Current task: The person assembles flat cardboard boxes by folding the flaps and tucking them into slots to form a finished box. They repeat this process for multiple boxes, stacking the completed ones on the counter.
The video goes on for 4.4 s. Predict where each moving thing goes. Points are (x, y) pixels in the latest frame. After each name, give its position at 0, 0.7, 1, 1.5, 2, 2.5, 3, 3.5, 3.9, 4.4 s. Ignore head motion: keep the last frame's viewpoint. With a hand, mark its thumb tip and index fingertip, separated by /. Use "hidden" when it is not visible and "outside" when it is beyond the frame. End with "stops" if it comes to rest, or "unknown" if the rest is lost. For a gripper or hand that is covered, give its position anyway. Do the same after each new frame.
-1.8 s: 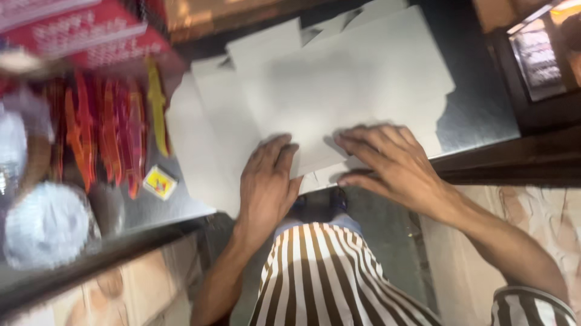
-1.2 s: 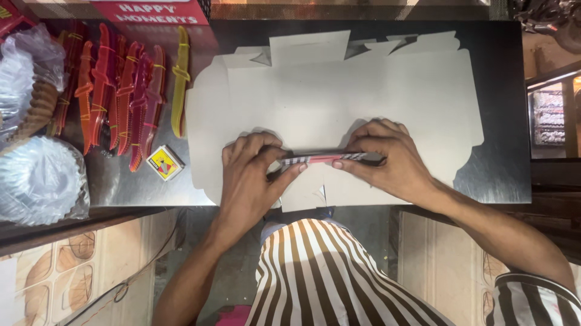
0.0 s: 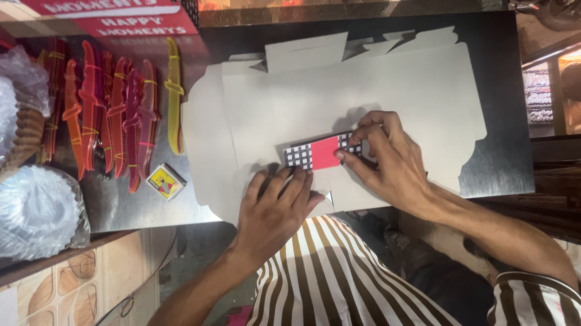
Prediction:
red checkered Happy Moments cardboard box: (340, 110) (350, 106) (342, 93) (336, 89) (345, 107) (340, 105) stops
left hand: (319, 199)/(305, 174) (324, 198)/(308, 169) (309, 191)/(301, 169) (292, 183)/(286, 166) (312, 185)/(297, 169) (327, 176)/(318, 166) (325, 170)/(332, 159) (323, 166)/(324, 161) (323, 164)/(322, 163) (317, 168)/(318, 165)
right hand: (341, 159)/(358, 143) (320, 195)/(321, 175) (327, 197)/(329, 179) (337, 187)/(343, 174) (346, 177)/(347, 165) (364, 181)/(357, 162) (390, 181)/(384, 154) (400, 196)/(392, 159) (389, 193)/(381, 165) (382, 169)/(384, 148)

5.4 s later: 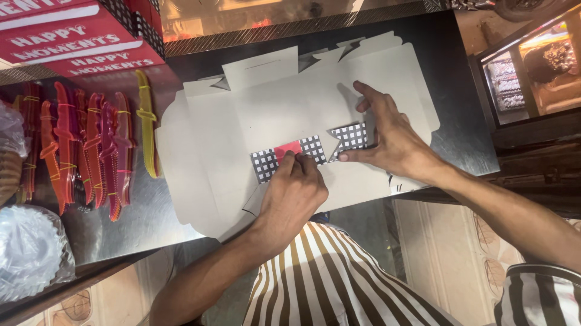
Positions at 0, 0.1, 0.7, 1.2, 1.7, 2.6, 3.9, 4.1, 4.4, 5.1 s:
red checkered Happy Moments cardboard box: (304, 112) (304, 112) (300, 107) (296, 110) (296, 110) (294, 111) (316, 113) stops
left hand: (293, 182)/(298, 168) (293, 183)/(298, 169) (288, 168)/(293, 155) (284, 174)/(290, 157) (281, 174)/(287, 162) (283, 179)/(288, 166) (245, 217)/(237, 192) (249, 217)/(241, 192) (249, 217)/(241, 194) (251, 198)/(236, 195)
right hand: (341, 164)/(361, 84) (348, 161)/(366, 83) (376, 192)/(382, 131) (394, 174)/(386, 146) (378, 146)/(385, 124) (402, 146)/(434, 80) (351, 162)/(346, 153) (328, 188)/(329, 162) (287, 212)/(280, 180) (266, 195)/(272, 165)

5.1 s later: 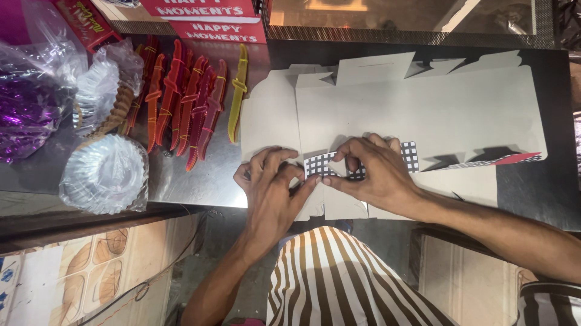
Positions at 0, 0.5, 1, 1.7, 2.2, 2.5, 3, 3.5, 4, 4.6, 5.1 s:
red checkered Happy Moments cardboard box: (404, 121) (403, 122) (407, 123) (419, 129) (415, 119) (414, 116) (409, 116) (394, 118) (400, 140) (417, 137) (407, 144)
left hand: (316, 184)/(302, 178) (315, 185)/(301, 178) (357, 195)/(332, 155) (409, 162)/(409, 158) (416, 169)/(411, 159) (417, 168)/(407, 159) (418, 169)/(410, 168) (421, 179)/(417, 172) (408, 199)/(398, 196) (420, 150)/(404, 126) (365, 102)/(381, 91)
right hand: (328, 186)/(341, 160) (343, 179)/(349, 153) (438, 197)/(444, 170) (464, 169)/(471, 156) (453, 167)/(449, 153) (446, 169)/(438, 155) (508, 122)/(524, 96) (476, 130)/(473, 123) (421, 80)/(425, 64) (434, 62)/(436, 60) (424, 65)/(431, 59)

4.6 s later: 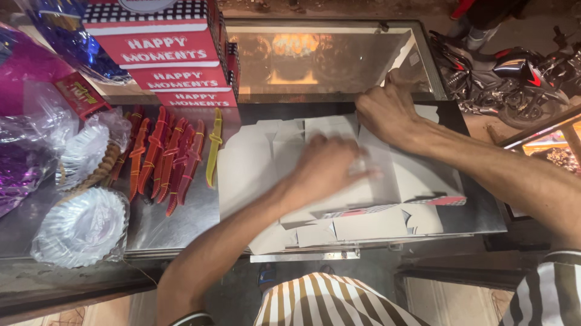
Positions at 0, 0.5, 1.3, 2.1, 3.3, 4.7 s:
red checkered Happy Moments cardboard box: (368, 168) (361, 173) (363, 181) (358, 160) (356, 148) (346, 154)
left hand: (369, 173)/(355, 158) (323, 143)/(334, 134) (326, 145)/(333, 140) (316, 157)/(310, 133) (338, 180)/(320, 153) (352, 199)/(321, 188)
right hand: (368, 111)/(369, 110) (361, 113)/(365, 109) (374, 134)/(366, 129) (329, 147)/(316, 146) (374, 246)/(380, 209) (371, 219)/(384, 209)

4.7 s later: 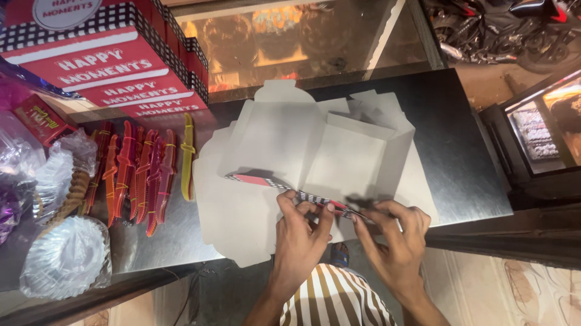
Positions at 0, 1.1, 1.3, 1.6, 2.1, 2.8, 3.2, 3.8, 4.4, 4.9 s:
red checkered Happy Moments cardboard box: (322, 154) (312, 160) (313, 157) (316, 150) (316, 153) (316, 148) (318, 145) (320, 145) (323, 141) (336, 136)
left hand: (331, 205)/(300, 193) (316, 224)/(285, 201) (316, 221)/(288, 205) (327, 230)/(320, 201) (329, 223)/(318, 202) (314, 209)/(310, 188) (310, 207)/(305, 187) (312, 206)/(306, 186) (300, 200)/(290, 174) (299, 194)/(279, 158)
right hand: (356, 222)/(368, 212) (351, 227)/(360, 222) (343, 232)/(352, 225) (339, 232)/(344, 225) (414, 153)/(425, 144) (399, 146)/(393, 148) (386, 137)/(390, 133) (365, 113)/(368, 107) (371, 106)/(379, 92) (386, 97)/(397, 81)

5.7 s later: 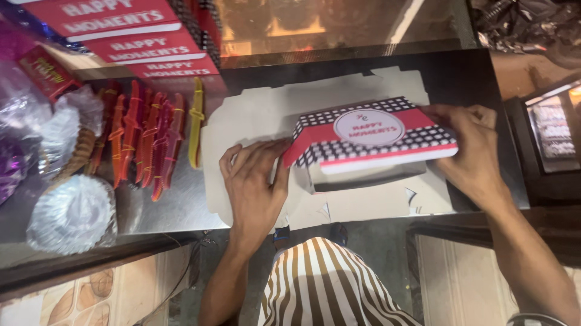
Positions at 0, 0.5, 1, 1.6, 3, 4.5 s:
red checkered Happy Moments cardboard box: (365, 140) (371, 150) (370, 150) (365, 154) (362, 153) outside
left hand: (286, 159)/(286, 145) (301, 172)/(298, 152) (296, 176)/(297, 141) (290, 178)/(303, 145) (334, 205)/(323, 174) unknown
right hand: (421, 141)/(430, 109) (410, 165)/(419, 116) (413, 172)/(418, 118) (419, 162)/(415, 123) (409, 195)/(407, 173) outside

